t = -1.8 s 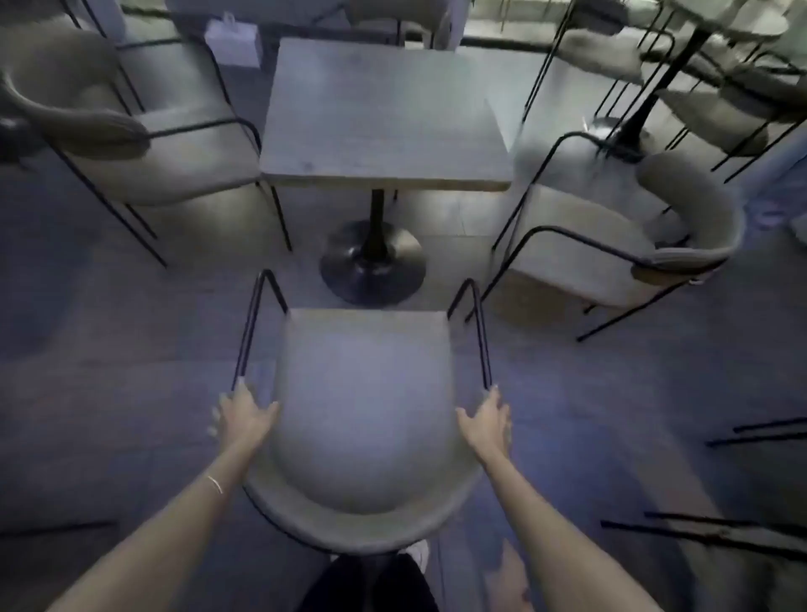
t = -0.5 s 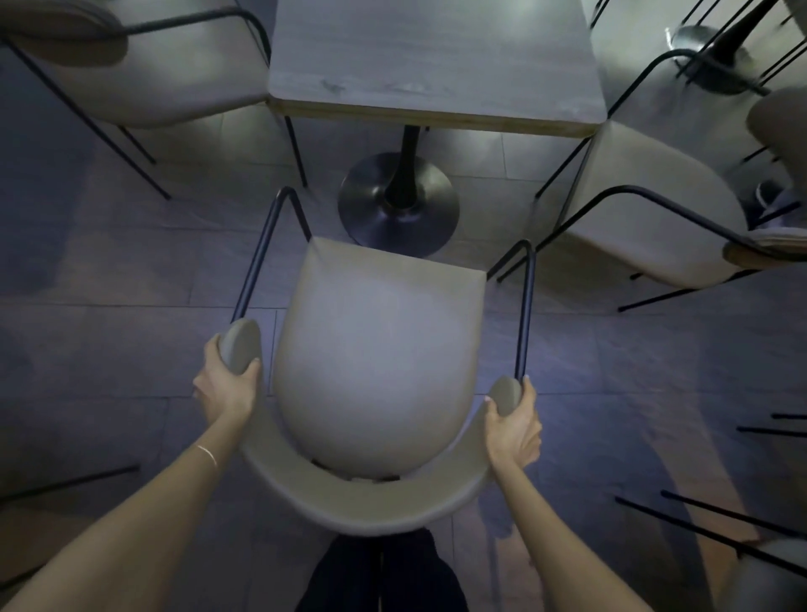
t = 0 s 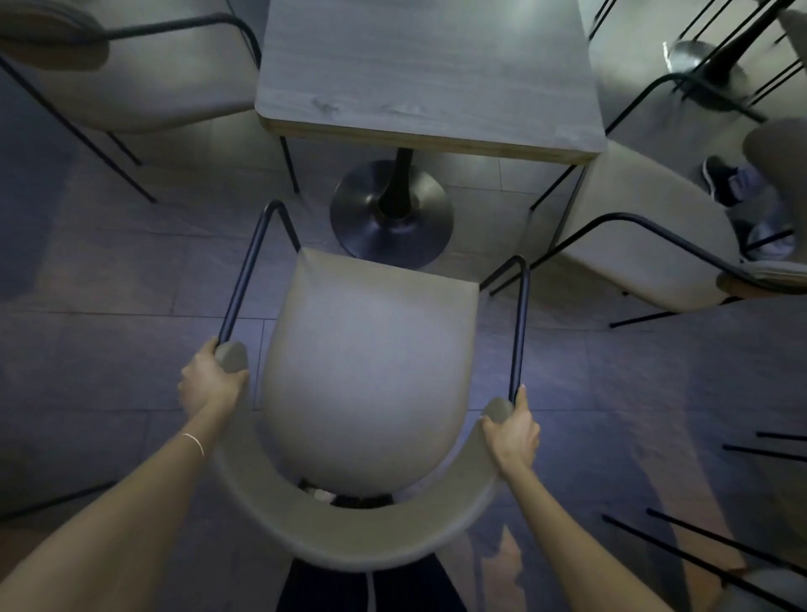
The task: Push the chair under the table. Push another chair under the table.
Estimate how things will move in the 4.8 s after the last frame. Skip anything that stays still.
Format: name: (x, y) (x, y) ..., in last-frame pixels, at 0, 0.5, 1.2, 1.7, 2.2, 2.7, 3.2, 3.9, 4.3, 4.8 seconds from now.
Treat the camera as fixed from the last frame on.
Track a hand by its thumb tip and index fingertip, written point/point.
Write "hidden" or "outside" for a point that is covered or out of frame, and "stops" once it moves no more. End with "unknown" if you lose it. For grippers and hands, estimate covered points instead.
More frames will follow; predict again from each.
grey padded armchair: (368, 394) (388, 349) (404, 281) (278, 159) stops
grey padded armchair: (132, 61) (132, 61) (132, 61) (132, 61) (132, 61) (132, 61) (132, 61) (118, 38) (137, 32) (169, 22)
left hand: (247, 372)/(214, 342) (276, 326)/(246, 298) (304, 238)/(285, 224) (306, 129)/(243, 64) outside outside outside outside outside outside
right hand: (486, 417)/(527, 388) (507, 348)/(543, 321) (515, 265)/(550, 240) (351, 112)/(424, 94) outside outside outside outside outside/(4, 10) outside/(63, 11)

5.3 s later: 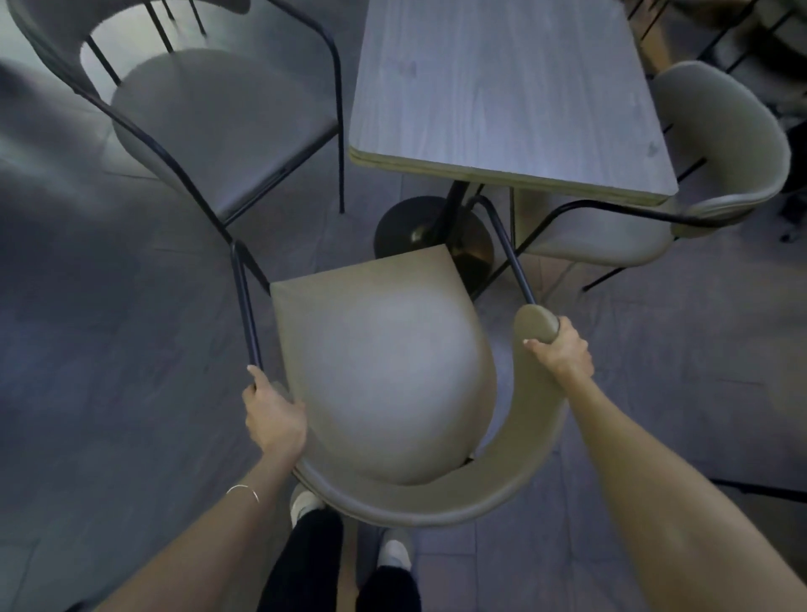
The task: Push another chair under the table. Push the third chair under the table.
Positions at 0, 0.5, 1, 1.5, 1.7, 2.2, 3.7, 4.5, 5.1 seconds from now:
grey padded armchair: (393, 379) (413, 382) (437, 341) (393, 281) stops
grey padded armchair: (214, 120) (214, 120) (214, 120) (214, 120) (214, 120) (214, 120) (214, 120) (185, 72) (224, 52)
left hand: (296, 399)/(247, 367) (308, 369)/(278, 332) (345, 310)/(322, 271) (378, 280)/(351, 203) (309, 187)/(268, 82) outside outside outside outside/(160, 24)
right hand: (526, 341)/(553, 330) (553, 378)/(580, 372) (575, 350)/(605, 350) (474, 282)/(542, 252) (357, 173)/(437, 137) (105, 8)/outside outside outside (109, 20)/(138, 13)

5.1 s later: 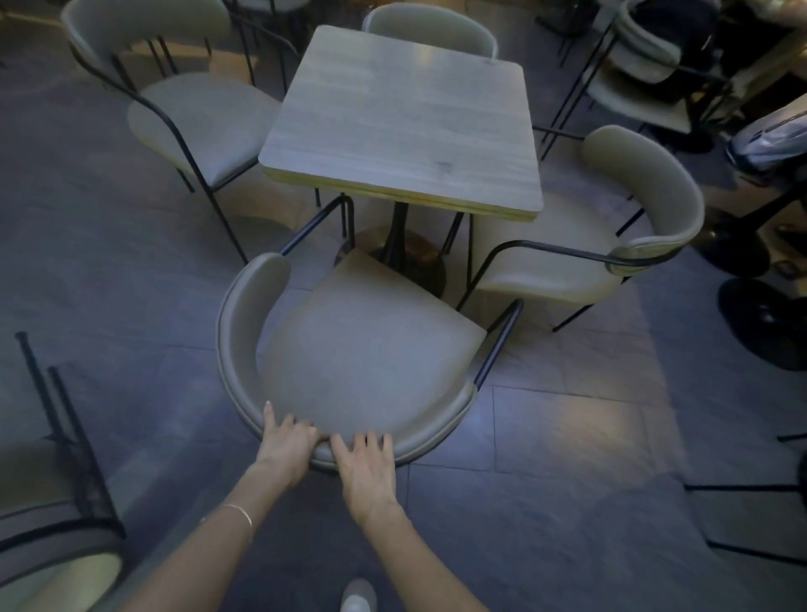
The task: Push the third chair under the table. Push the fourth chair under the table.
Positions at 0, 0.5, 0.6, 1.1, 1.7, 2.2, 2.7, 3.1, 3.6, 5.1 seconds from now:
grey padded armchair: (359, 353) (354, 354) (353, 346) (359, 351) (388, 357) (393, 367) (309, 268) stops
left hand: (301, 446)/(326, 427) (332, 299)/(315, 257) (308, 293)/(293, 249) (275, 284)/(285, 252) (290, 311)/(289, 281) (301, 327)/(295, 295) (301, 210)/(290, 138) (98, 99)/(77, 14) (53, 18)/outside outside
right hand: (359, 471)/(341, 437) (432, 348)/(473, 324) (442, 363)/(496, 347) (458, 385)/(498, 354) (501, 352)/(521, 314) (507, 351)/(527, 312) (332, 191)/(378, 154) (137, 87)/(188, 48) (77, 16)/outside outside/(136, 2)

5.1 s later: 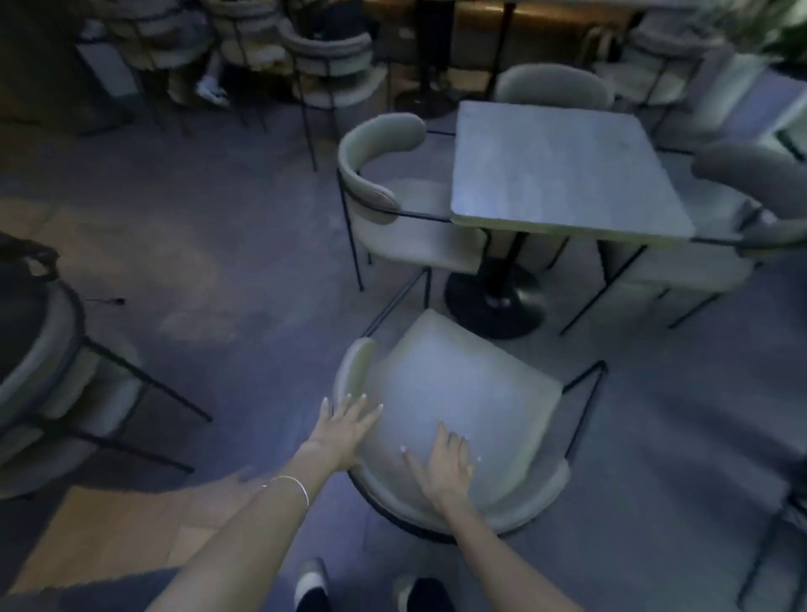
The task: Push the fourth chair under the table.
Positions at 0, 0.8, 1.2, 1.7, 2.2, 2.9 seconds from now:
grey padded armchair: (454, 416) (454, 411) (474, 365) (466, 364) (461, 380) (488, 378)
left hand: (359, 457)/(378, 399) (367, 454)/(392, 441) (402, 392)/(422, 385) (413, 388)/(416, 367) (401, 294)/(410, 270) (427, 298)/(423, 272)
right hand: (405, 446)/(443, 419) (400, 495)/(423, 482) (429, 423)/(448, 415) (425, 387)/(449, 394) (540, 389)/(592, 380) (603, 358)/(637, 330)

